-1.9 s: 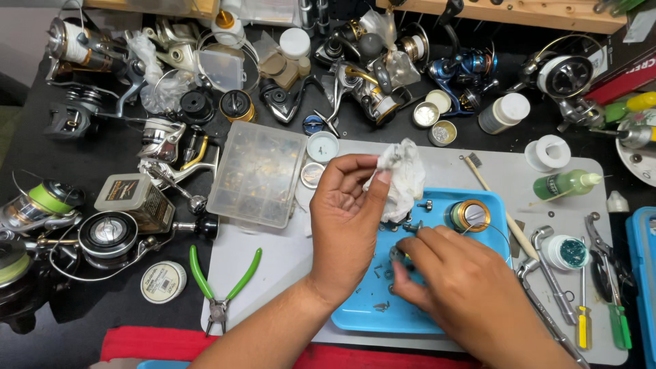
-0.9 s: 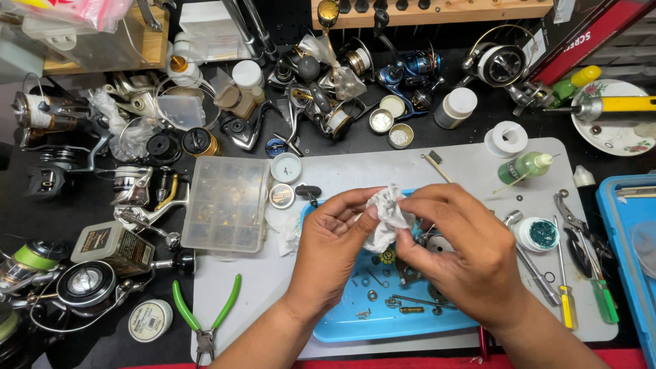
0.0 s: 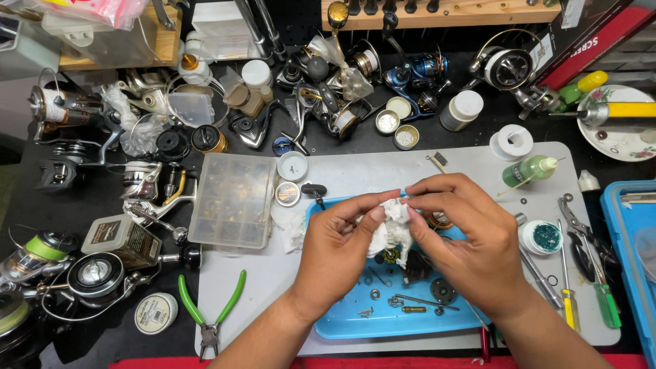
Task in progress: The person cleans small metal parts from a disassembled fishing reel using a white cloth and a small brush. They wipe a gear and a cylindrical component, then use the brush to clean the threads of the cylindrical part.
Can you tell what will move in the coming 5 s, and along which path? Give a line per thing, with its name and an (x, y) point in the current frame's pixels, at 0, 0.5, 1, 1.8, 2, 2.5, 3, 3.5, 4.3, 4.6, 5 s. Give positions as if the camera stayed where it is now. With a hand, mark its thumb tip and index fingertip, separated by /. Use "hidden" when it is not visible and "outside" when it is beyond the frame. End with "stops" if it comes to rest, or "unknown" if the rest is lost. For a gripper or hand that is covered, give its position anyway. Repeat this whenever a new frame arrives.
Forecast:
white cloth: (391, 228) (399, 233) (396, 243) (400, 238) (402, 236) (387, 237) (391, 234) (389, 233) (389, 236) (398, 239) (389, 228)
small gray gear: hidden hidden hidden hidden hidden (395, 221) (393, 215) (399, 215) (400, 211) (407, 212) (410, 207)
left hand: (385, 210)/(397, 194) (391, 214)/(405, 200) (394, 217)/(390, 223) (406, 233)/(401, 214) (405, 228)/(405, 212) (391, 211)/(390, 226) (384, 208)/(390, 218) (392, 212)/(391, 224) (400, 219)/(385, 220) (396, 216)/(399, 218) (373, 199)/(385, 188)
right hand: (410, 209)/(407, 203) (399, 222)/(410, 208) (396, 233)/(406, 224) (405, 220)/(406, 222) (414, 208)/(413, 217) (400, 229)/(397, 212) (406, 216)/(407, 211) (403, 214)/(407, 212) (420, 216)/(424, 202) (416, 217)/(418, 201) (418, 213)/(414, 192)

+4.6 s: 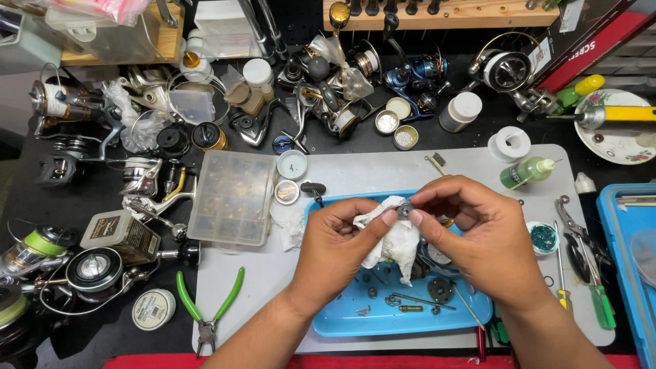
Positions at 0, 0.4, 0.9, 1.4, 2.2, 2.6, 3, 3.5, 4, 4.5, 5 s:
white cloth: (395, 238) (386, 227) (385, 229) (421, 223) (438, 236) (418, 243) (419, 245) (403, 223) (453, 196) (458, 196) (406, 216)
small gray gear: (404, 211) (407, 207) (394, 210) (382, 204) (397, 219) (391, 216) (390, 218) (392, 221) (394, 215) (393, 217) (398, 221)
left hand: (394, 216)/(396, 218) (370, 198)/(383, 188) (397, 222)/(391, 198) (383, 215)/(379, 196) (393, 225)/(391, 218) (383, 222)/(383, 216) (380, 222)/(383, 215) (392, 231)/(384, 221) (391, 224)/(394, 206) (387, 220)/(392, 214) (393, 225)/(400, 218)
right hand: (413, 217)/(415, 201) (415, 213)/(412, 192) (416, 221)/(417, 202) (455, 219)/(472, 220) (406, 237)/(410, 224) (401, 237)/(398, 228) (401, 239)/(398, 230) (411, 234)/(404, 226) (412, 245)/(404, 225) (409, 238)/(409, 219) (409, 236)/(406, 222)

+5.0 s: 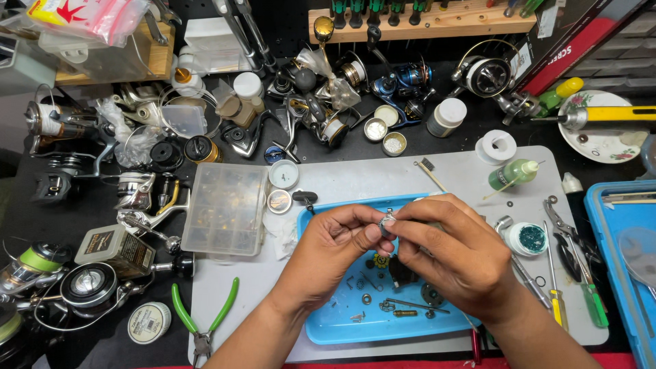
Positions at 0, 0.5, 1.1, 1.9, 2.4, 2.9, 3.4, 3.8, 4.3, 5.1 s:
white cloth: (392, 220) (433, 235) (427, 243) (409, 260) (419, 260) (418, 251) (393, 256) (390, 247) (394, 243) (391, 248)
left hand: (382, 229)/(388, 223) (384, 231)/(387, 211) (383, 228)/(391, 216) (383, 236)/(388, 229) (388, 236)/(385, 213) (384, 239)/(385, 222) (382, 227)/(378, 220) (380, 222)/(380, 211) (373, 218)/(376, 212) (375, 218)/(378, 207)
right hand: (395, 239)/(391, 226) (408, 227)/(402, 221) (416, 221)/(421, 210) (398, 237)/(399, 229) (407, 219)/(401, 208) (418, 204)/(411, 218) (393, 232)/(385, 208) (391, 228)/(395, 204) (393, 223)/(398, 217) (391, 225)/(394, 219)

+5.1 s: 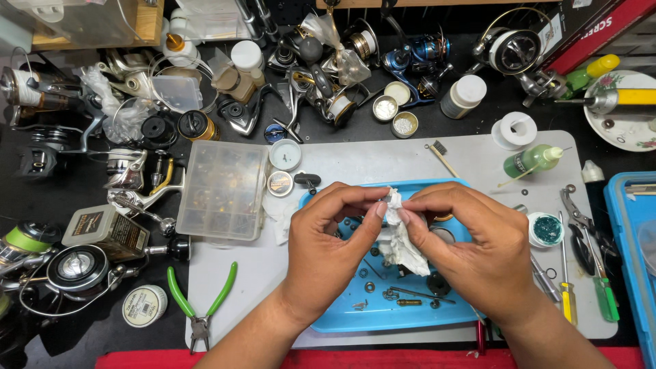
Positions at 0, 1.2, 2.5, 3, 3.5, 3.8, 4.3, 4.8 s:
white cloth: (401, 238) (444, 201) (398, 215) (403, 207) (404, 220) (411, 215) (398, 216) (414, 229)
left hand: (385, 206)/(388, 194) (339, 245)/(354, 251) (389, 212)/(386, 189) (345, 218)/(359, 232) (401, 229)/(403, 189) (397, 230)/(394, 206) (383, 223)/(375, 202) (403, 227)/(408, 204)
right hand: (402, 213)/(406, 207) (474, 172)/(474, 173) (420, 205)/(422, 195) (457, 189)/(452, 211) (445, 211)/(438, 208) (468, 193)/(457, 189) (420, 219)/(418, 207) (417, 225)/(438, 211)

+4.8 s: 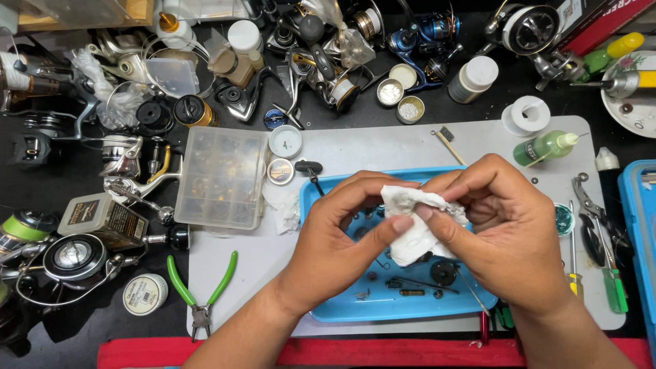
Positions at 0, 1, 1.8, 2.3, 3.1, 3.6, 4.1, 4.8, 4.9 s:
white cloth: (421, 220) (359, 169) (409, 207) (406, 212) (397, 223) (405, 223) (401, 224) stops
small cylindrical metal part: hidden hidden (411, 195) hidden hidden hidden hidden (400, 208) (400, 207)
left hand: (410, 218)/(416, 194) (358, 175)/(342, 145) (401, 212)/(385, 154) (399, 208)/(398, 189) (390, 199)/(390, 191) (394, 204)/(395, 191) (395, 204)/(394, 192) (389, 196)/(392, 192) (392, 198)/(393, 192)
right hand: (424, 216)/(446, 201) (379, 244)/(394, 239) (414, 194)/(422, 191) (405, 204)/(411, 195) (405, 211)/(411, 210) (409, 205)/(408, 201) (407, 207)/(411, 202) (411, 212)/(414, 207) (405, 217)/(411, 196)

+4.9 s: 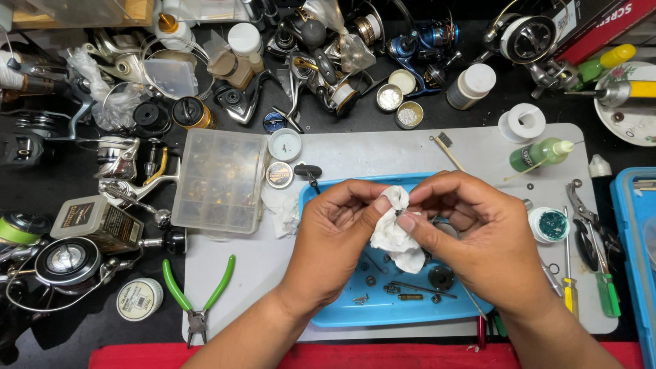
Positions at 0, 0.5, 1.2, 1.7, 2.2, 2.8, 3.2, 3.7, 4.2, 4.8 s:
white cloth: (396, 230) (401, 228) (402, 226) (393, 233) (399, 218) (390, 228) (397, 242) (439, 290) (440, 307) (427, 331)
small brush with cream handle: (447, 152) (447, 152) (447, 152) (447, 152) (447, 152) (447, 152) (447, 152) (447, 152) (504, 186) (496, 300)
left hand: (391, 202)/(392, 196) (408, 219)/(392, 195) (403, 217)/(393, 182) (407, 222)/(404, 178) (400, 215)/(393, 168) (401, 214)/(389, 217) (411, 234)/(401, 226) (448, 289)/(454, 282) (448, 300)/(457, 296) (446, 326)/(430, 278)
right hand: (403, 221)/(410, 200) (404, 215)/(406, 210) (415, 208)/(416, 200) (402, 217)/(406, 211) (411, 204)/(412, 195) (419, 198)/(416, 199) (559, 183)/(541, 184) (549, 302)/(547, 284) (505, 220)/(494, 204) (447, 317)/(440, 310)

